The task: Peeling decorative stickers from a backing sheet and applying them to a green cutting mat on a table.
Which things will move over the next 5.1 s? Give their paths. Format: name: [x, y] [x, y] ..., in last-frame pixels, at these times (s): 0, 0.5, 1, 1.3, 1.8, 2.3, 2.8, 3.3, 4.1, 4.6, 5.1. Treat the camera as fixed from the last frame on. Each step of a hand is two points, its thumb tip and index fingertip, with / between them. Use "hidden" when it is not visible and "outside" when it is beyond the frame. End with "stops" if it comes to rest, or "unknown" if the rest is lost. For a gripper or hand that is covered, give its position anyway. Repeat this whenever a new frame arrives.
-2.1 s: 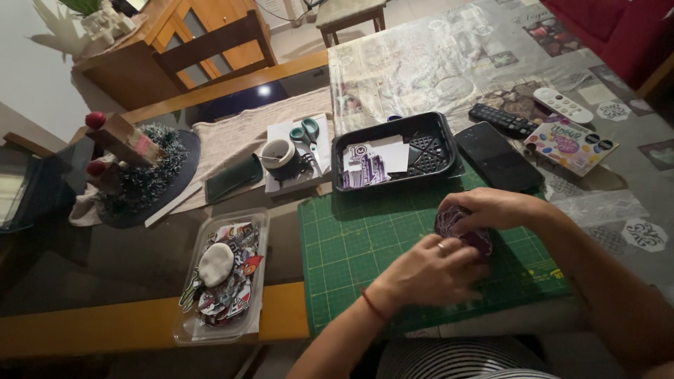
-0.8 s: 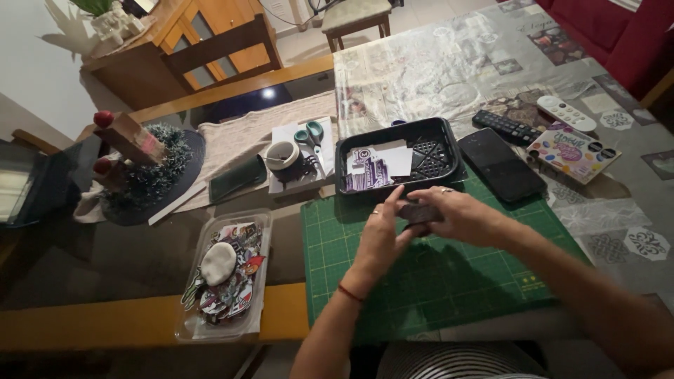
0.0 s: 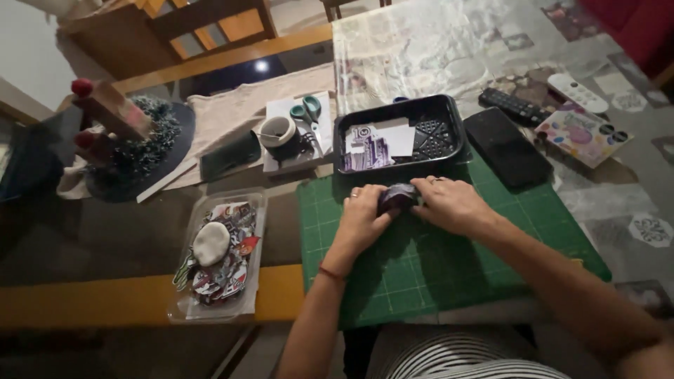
stack of purple stickers: [398, 197] [397, 200] [392, 199] [391, 198] [390, 198] [385, 192] [392, 198] [391, 196] [390, 192] [387, 187] [385, 188]
left hand: [395, 218]/[389, 194] [398, 218]/[387, 196] [398, 222]/[389, 191] [388, 223]/[387, 184] [386, 220]/[385, 183] [388, 209]/[384, 183] [395, 217]/[391, 189] [400, 215]/[389, 183] [404, 201]/[398, 180] [397, 200]/[393, 167] [394, 199]/[386, 170]
right hand: [416, 212]/[412, 185] [410, 214]/[407, 194] [408, 206]/[414, 195] [409, 204]/[413, 197] [411, 198]/[415, 194] [410, 205]/[409, 203] [420, 200]/[403, 177] [408, 205]/[408, 185] [402, 189]/[404, 191] [410, 181]/[410, 179] [419, 179]/[413, 168]

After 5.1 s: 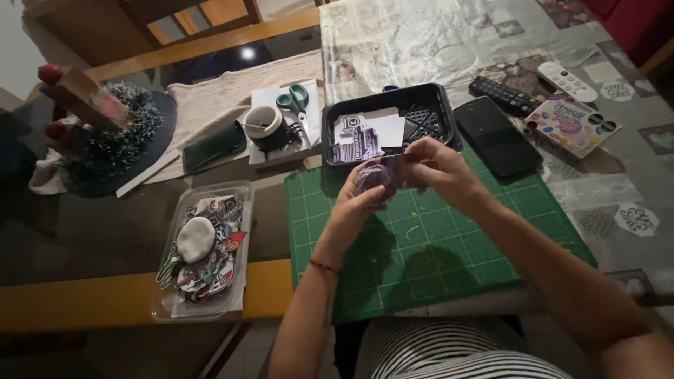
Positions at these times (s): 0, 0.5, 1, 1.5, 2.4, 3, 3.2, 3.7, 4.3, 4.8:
stack of purple stickers: [374, 179] [375, 172] [371, 174] [391, 180] [391, 188] [379, 187] [376, 187] [377, 181] [370, 189] [368, 198]
left hand: [383, 190]/[375, 160] [381, 185]/[367, 155] [384, 183]/[372, 156] [391, 199]/[379, 173] [395, 202]/[384, 182] [385, 194]/[387, 160] [381, 198]/[387, 158] [377, 188]/[383, 166] [380, 197]/[379, 178] [389, 204]/[385, 187]
right hand: [409, 169]/[402, 158] [395, 179]/[393, 168] [383, 189]/[381, 168] [398, 192]/[396, 175] [399, 202]/[398, 162] [390, 190]/[386, 191] [390, 193]/[383, 190] [386, 196]/[395, 172] [384, 199]/[387, 184] [385, 195]/[386, 185]

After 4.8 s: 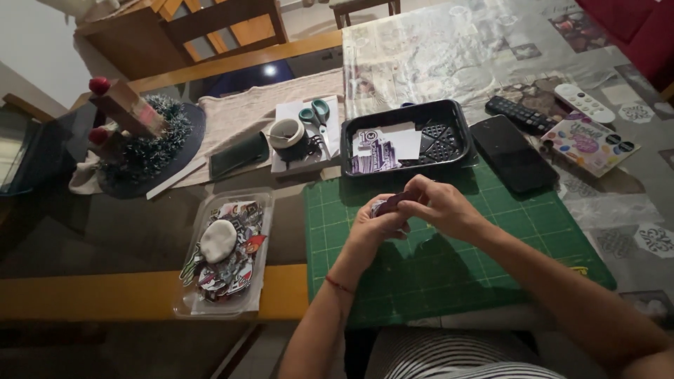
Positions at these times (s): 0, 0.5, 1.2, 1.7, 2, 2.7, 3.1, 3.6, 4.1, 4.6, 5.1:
stack of purple stickers: [384, 208] [391, 208] [382, 211] [381, 209] [383, 211] [369, 203] [377, 206] [379, 208] [372, 207] [379, 211] [382, 210]
round purple sticker: hidden [402, 199] [417, 197] [412, 211] [412, 218] hidden hidden hidden hidden hidden hidden
round purple sticker: hidden hidden hidden hidden hidden [412, 209] [410, 210] [416, 222] [416, 222] hidden hidden
round purple sticker: hidden hidden hidden hidden hidden hidden hidden [394, 202] [412, 199] [413, 215] [416, 219]
left hand: [404, 215]/[401, 199] [401, 215]/[402, 196] [391, 209]/[389, 195] [390, 207]/[383, 197] [401, 209]/[395, 199] [376, 204]/[374, 192] [385, 207]/[381, 195] [397, 211]/[390, 199] [382, 204]/[377, 194] [394, 211]/[387, 200] [398, 209]/[394, 199]
right hand: [401, 206]/[402, 197] [401, 204]/[405, 198] [411, 192]/[413, 190] [405, 207]/[415, 194] [399, 204]/[402, 203] [414, 203]/[409, 198] [408, 219]/[412, 205] [397, 210]/[401, 207] [414, 204]/[406, 191] [399, 204]/[401, 199] [399, 206]/[398, 204]

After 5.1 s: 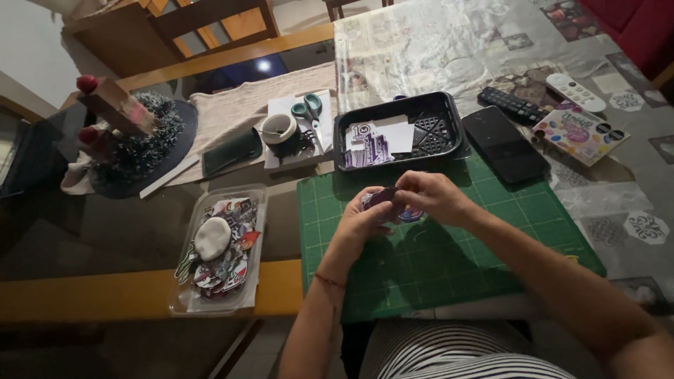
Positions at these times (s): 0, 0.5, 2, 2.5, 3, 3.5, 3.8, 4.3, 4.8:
round purple sticker: hidden hidden hidden hidden [391, 198] [408, 194] [410, 207] [412, 215] [412, 215]
left hand: [391, 202]/[388, 192] [386, 200]/[381, 191] [373, 192]/[368, 185] [395, 204]/[387, 192] [393, 202]/[390, 192] [378, 193]/[374, 187] [378, 192]/[374, 187] [385, 197]/[381, 192] [395, 202]/[393, 197]
right hand: [393, 199]/[392, 197] [400, 189]/[397, 189] [411, 191]/[404, 192] [392, 198]/[393, 198] [399, 196]/[396, 195] [409, 182]/[402, 181] [406, 197]/[406, 193] [400, 188]/[402, 181] [393, 210]/[393, 197]

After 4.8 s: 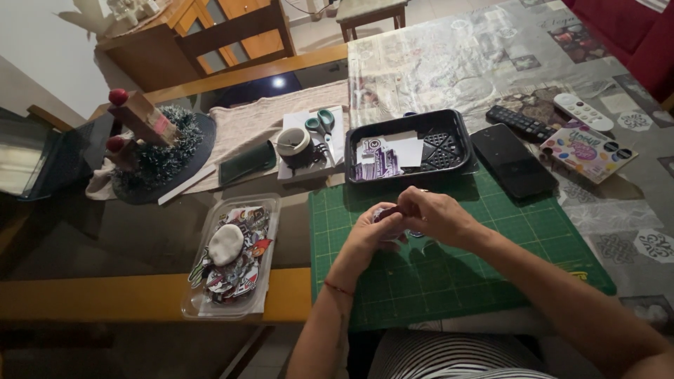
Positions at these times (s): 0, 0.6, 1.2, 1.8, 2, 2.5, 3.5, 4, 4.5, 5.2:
stack of purple stickers: [385, 219] [386, 217] [377, 210] [388, 218] [388, 218] [378, 213] [389, 218] [373, 212] [381, 217] [388, 217]
round purple sticker: hidden [403, 205] [415, 220] [420, 228] [420, 228] [420, 228] hidden hidden hidden hidden
round purple sticker: hidden hidden hidden hidden hidden [418, 204] [420, 230] hidden hidden hidden
left hand: [402, 214]/[401, 209] [401, 217]/[400, 207] [387, 206]/[384, 200] [409, 224]/[403, 210] [405, 222]/[403, 207] [389, 212]/[386, 201] [408, 223]/[404, 210] [388, 207]/[385, 202] [396, 210]/[391, 207] [404, 223]/[403, 207]
right hand: [400, 222]/[401, 209] [408, 207]/[402, 202] [419, 224]/[416, 214] [403, 216]/[405, 216] [405, 213]/[404, 212] [418, 198]/[416, 193] [403, 216]/[403, 214] [410, 211]/[405, 211] [412, 212]/[410, 205] [404, 217]/[407, 210]

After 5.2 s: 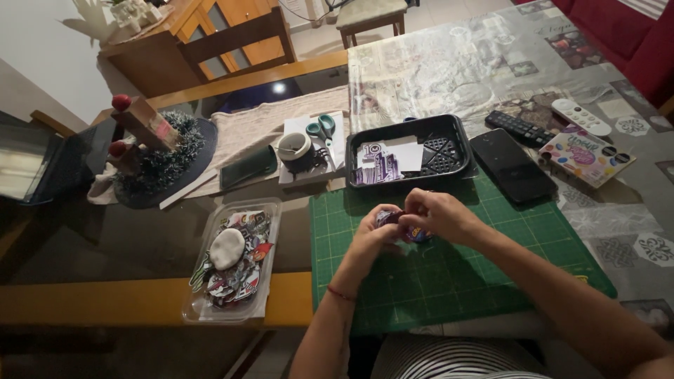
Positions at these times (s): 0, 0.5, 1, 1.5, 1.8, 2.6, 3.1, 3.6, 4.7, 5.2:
round purple sticker: hidden [400, 209] [416, 226] [420, 235] [420, 235] hidden hidden hidden hidden hidden
round purple sticker: hidden hidden hidden hidden hidden hidden hidden [393, 215] [415, 225] [418, 238]
left hand: [403, 227]/[402, 211] [402, 220]/[397, 209] [392, 212]/[385, 205] [408, 226]/[404, 215] [408, 222]/[404, 213] [385, 204]/[386, 205] [393, 210]/[392, 210] [404, 217]/[405, 216] [385, 205]/[387, 206] [404, 216]/[407, 213]
right hand: [403, 221]/[406, 213] [407, 213]/[405, 211] [417, 224]/[414, 218] [402, 220]/[403, 216] [406, 212]/[404, 212] [410, 216]/[409, 218] [409, 213]/[410, 205] [401, 226]/[398, 208] [416, 225]/[412, 209] [399, 228]/[399, 212]

